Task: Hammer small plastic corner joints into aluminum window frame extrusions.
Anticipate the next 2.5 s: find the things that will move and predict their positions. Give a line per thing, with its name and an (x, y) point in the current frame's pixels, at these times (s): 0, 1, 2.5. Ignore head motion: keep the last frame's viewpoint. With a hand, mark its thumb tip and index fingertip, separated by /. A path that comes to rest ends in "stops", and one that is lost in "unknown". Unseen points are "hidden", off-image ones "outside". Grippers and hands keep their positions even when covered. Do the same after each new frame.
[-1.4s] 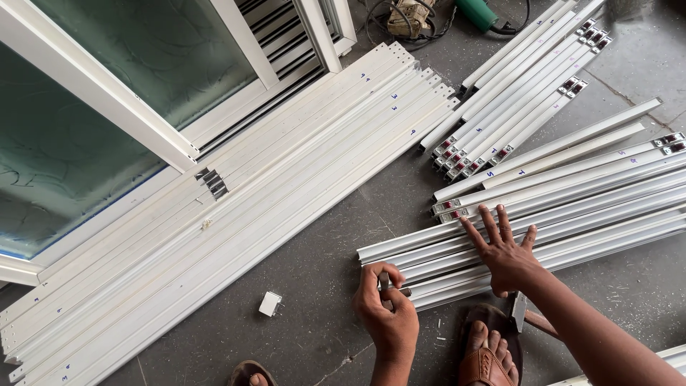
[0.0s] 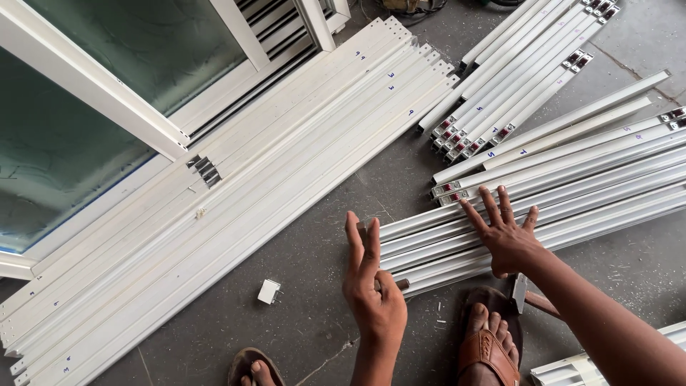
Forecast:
left hand: (372, 267)/(369, 217) (380, 286)/(389, 271) (284, 288)/(271, 290)

